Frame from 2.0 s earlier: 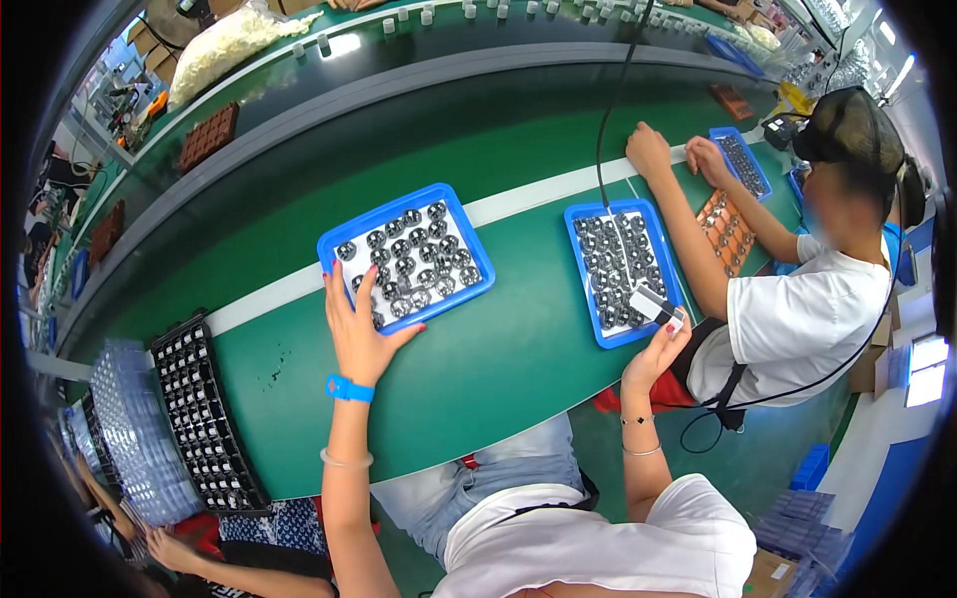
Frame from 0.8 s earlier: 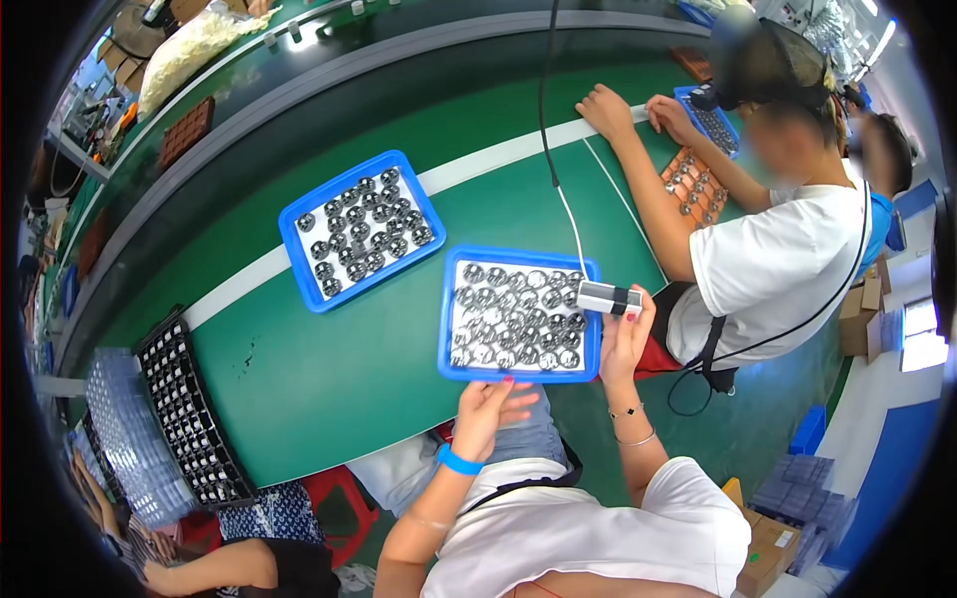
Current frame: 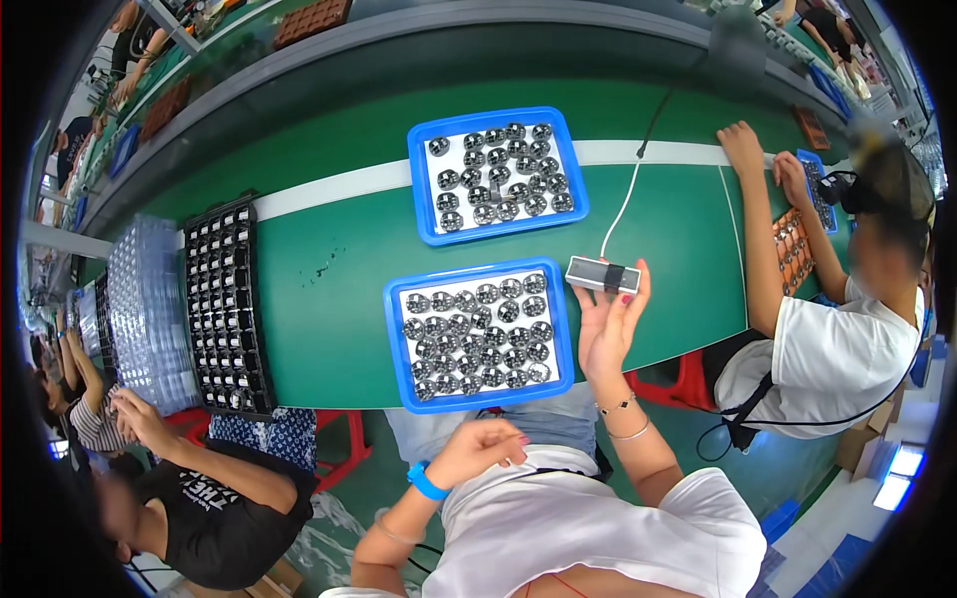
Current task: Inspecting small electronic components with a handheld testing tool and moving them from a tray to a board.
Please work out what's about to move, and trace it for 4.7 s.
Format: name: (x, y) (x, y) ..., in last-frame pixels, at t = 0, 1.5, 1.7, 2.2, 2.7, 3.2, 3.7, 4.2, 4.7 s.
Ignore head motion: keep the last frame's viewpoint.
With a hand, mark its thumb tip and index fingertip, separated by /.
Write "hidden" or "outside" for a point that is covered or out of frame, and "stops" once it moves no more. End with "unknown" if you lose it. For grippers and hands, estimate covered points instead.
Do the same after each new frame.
white corded tester with black tape: (603, 277) (570, 307) (571, 309) (610, 314) (580, 341) (594, 353) (589, 351) (611, 338) (582, 384)
left hand: (509, 434)/(517, 432) (545, 326)/(538, 316) (550, 325)/(537, 318) (540, 342)/(533, 335) (550, 354)/(544, 342) (531, 365)/(532, 359) (549, 369)/(546, 355) (514, 226)/(505, 208) (544, 392)/(543, 383)
right hand: (627, 292)/(639, 258) (575, 318)/(576, 283) (571, 324)/(574, 289) (607, 328)/(624, 290) (575, 356)/(590, 319) (590, 366)/(606, 335) (584, 370)/(605, 333) (603, 358)/(635, 319) (584, 396)/(590, 368)

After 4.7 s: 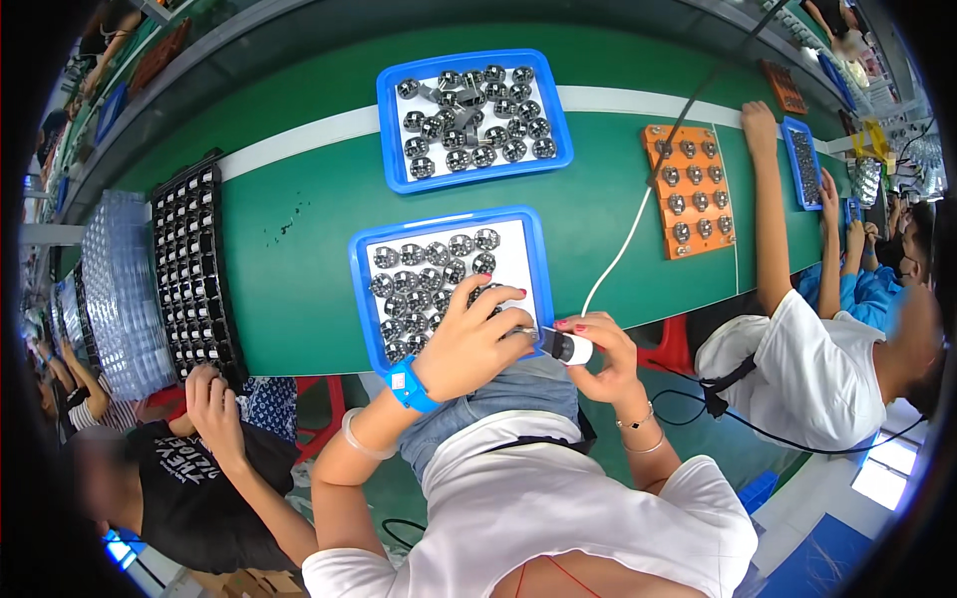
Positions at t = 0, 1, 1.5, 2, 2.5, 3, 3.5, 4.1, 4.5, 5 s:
blue plastic tray of round components: (474, 120) (469, 115) (440, 40) (404, 26) stops
white corded tester with black tape: (565, 345) (611, 270) (605, 284) (571, 266) (536, 240) (536, 263) (588, 248) (559, 286) (547, 319) (589, 295)
small round metal component: hidden hidden (494, 250) (494, 250) (506, 242) (515, 240) stops
small round metal component: hidden hidden (485, 268) (485, 268) (485, 268) (485, 268) (516, 267) (523, 259) stops
small round metal component: hidden hidden hidden (506, 296) (506, 296) (506, 296) (506, 296) (523, 292) (527, 283) (523, 284)
small round metal component: hidden hidden hidden (501, 319) (501, 319) (501, 319) (501, 319) (511, 317) (517, 315) (526, 314)
left hand: (524, 353)/(523, 344) (483, 190)/(468, 100) (451, 106)/(422, 26) (445, 158)/(430, 116) (501, 259)/(500, 244) (501, 256)/(504, 245) (509, 285)/(504, 277) (512, 314)/(509, 301) (520, 301)/(520, 290) (519, 335)/(513, 328)
right hand: (567, 358)/(573, 329) (610, 291)/(639, 263) (605, 303)/(637, 279) (564, 282)/(586, 244) (543, 256)/(547, 223) (541, 279)/(538, 246) (601, 258)/(615, 223) (560, 299)/(571, 263) (553, 334)/(551, 305) (602, 304)/(612, 269)

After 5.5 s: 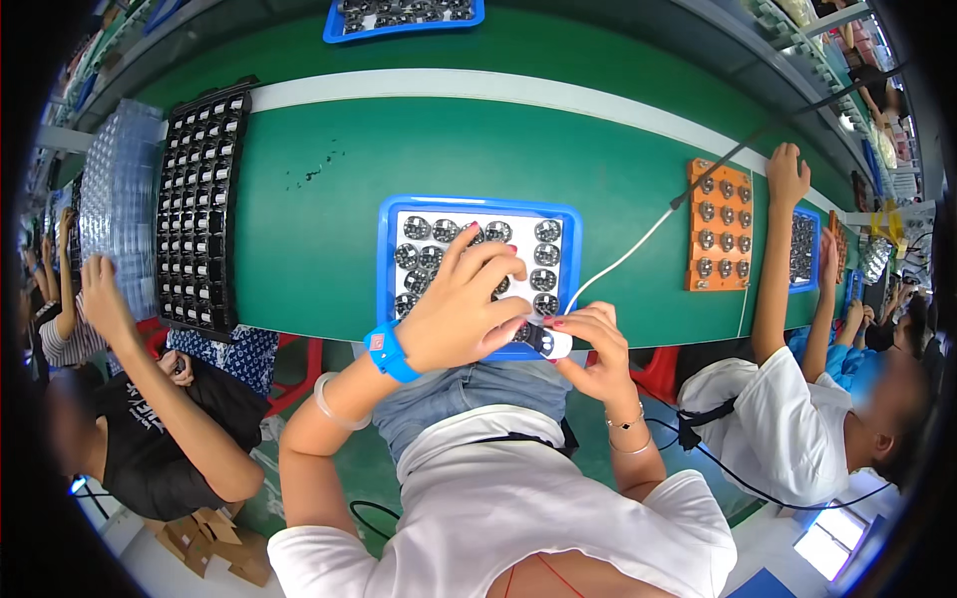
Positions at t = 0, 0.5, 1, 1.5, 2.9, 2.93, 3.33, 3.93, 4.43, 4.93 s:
white corded tester with black tape: (544, 341) (603, 273) (536, 240) (529, 263) (567, 281) (576, 281) (525, 316) (530, 342) (543, 335) (511, 244)
small round metal component: (498, 232) (498, 232) (501, 236) (519, 228) stops
left hand: (516, 328)/(519, 313) (527, 349)/(532, 339) (497, 252)/(499, 241) (503, 229)/(505, 217) (499, 298)/(499, 290) (501, 296)/(501, 289) (504, 304)/(503, 288) (515, 319)/(516, 307) (494, 345)/(493, 338) (490, 331)/(494, 313)
right hand: (552, 355)/(553, 326) (610, 292)/(630, 249) (544, 261)/(550, 225) (544, 280)/(534, 243) (574, 300)/(590, 266) (580, 303)/(596, 268) (536, 336)/(541, 307) (543, 359)/(555, 336) (551, 350)/(564, 324) (520, 269)/(532, 243)

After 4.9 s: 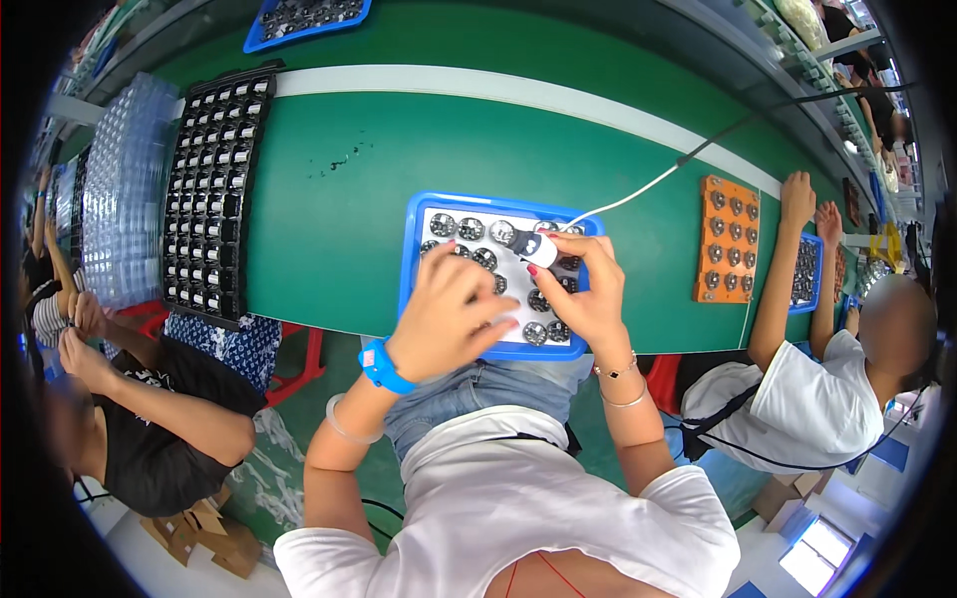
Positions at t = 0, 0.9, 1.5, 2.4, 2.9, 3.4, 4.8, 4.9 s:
white corded tester with black tape: (532, 247) (517, 271) (575, 271) (537, 305) (545, 325) (516, 314) (523, 256) (507, 241)
left hand: (507, 331)/(512, 314) (499, 244)/(506, 231) (493, 276)/(497, 266) (493, 313)/(497, 299) (505, 299)/(509, 288) (479, 326)/(480, 308) (492, 348)/(495, 336) (485, 340)/(489, 327)
right hand: (539, 272)/(553, 247) (529, 292)/(537, 265) (581, 291)/(601, 264) (540, 324)/(559, 300) (554, 340)/(572, 305) (530, 331)/(526, 301) (535, 279)/(537, 240) (521, 266)/(517, 228)

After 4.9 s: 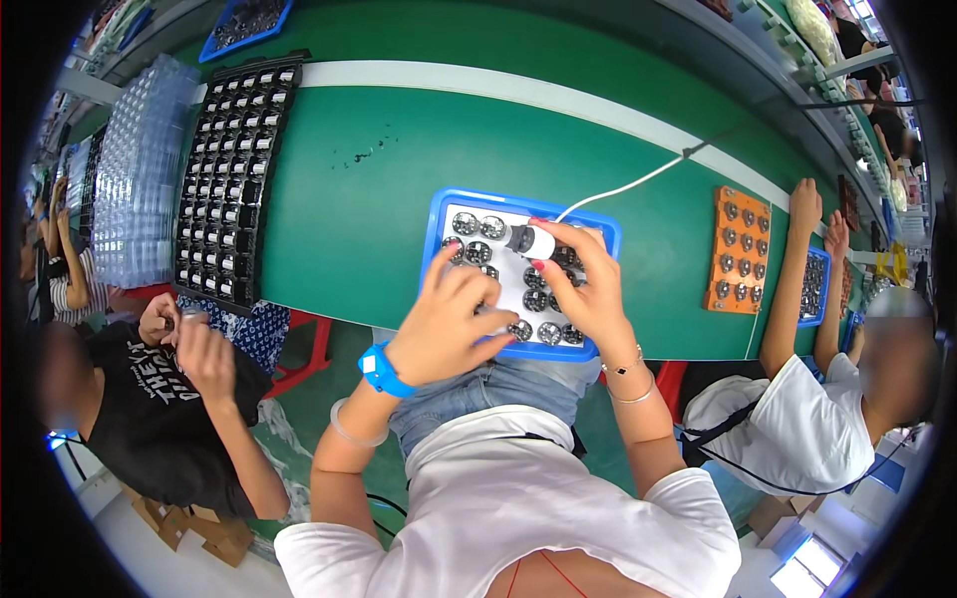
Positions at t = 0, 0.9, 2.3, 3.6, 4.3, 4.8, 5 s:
white corded tester with black tape: (531, 241) (513, 258) (534, 310) (506, 328) (540, 332) (549, 338) (546, 339)
left hand: (503, 338)/(508, 325) (487, 235)/(498, 224) (499, 287)/(501, 277) (455, 326)/(457, 311) (495, 333)/(490, 330) (505, 339)/(506, 330) (506, 344)/(511, 327)
right hand: (542, 267)/(542, 228) (530, 279)/(523, 243) (545, 330)/(553, 296) (516, 347)/(515, 313) (538, 348)/(552, 321) (543, 352)/(565, 326) (543, 354)/(564, 328)

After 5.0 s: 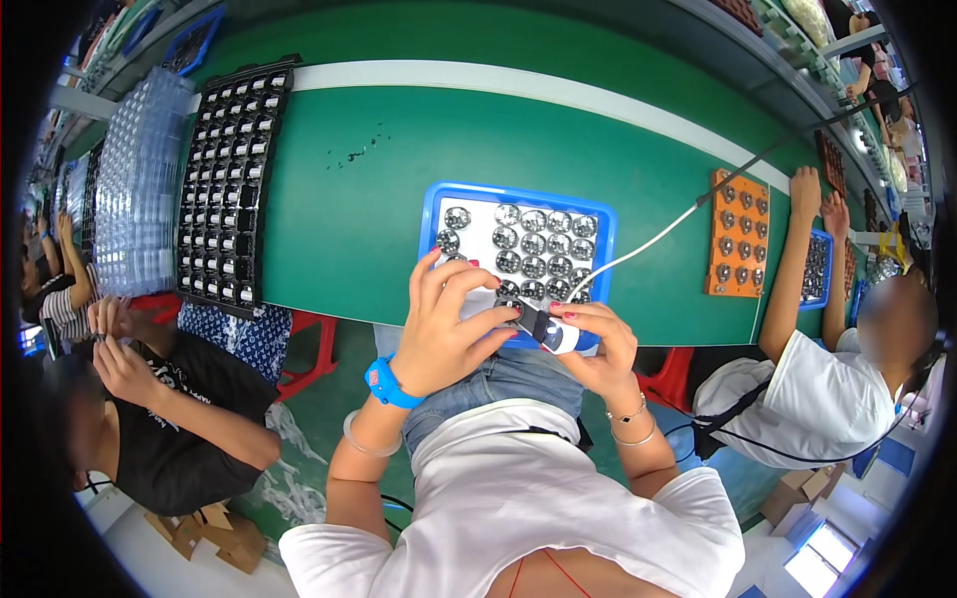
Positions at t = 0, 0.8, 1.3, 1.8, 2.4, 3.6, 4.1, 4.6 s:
white corded tester with black tape: (547, 329) (607, 305) (610, 301) (610, 309) (617, 301) (554, 199) (572, 201) (572, 211)
left hand: (507, 336)/(511, 318) (512, 272)/(485, 224) (554, 311)/(564, 292) (568, 314)/(575, 257) (542, 317)/(546, 310) (512, 216)/(519, 193) (520, 214)/(515, 161) (530, 222)/(539, 183)
right hand: (545, 344)/(565, 316) (600, 321)/(630, 292) (607, 316)/(638, 291) (600, 324)/(629, 295) (612, 319)/(639, 287) (559, 222)/(569, 187) (575, 223)/(592, 187) (575, 231)/(588, 194)

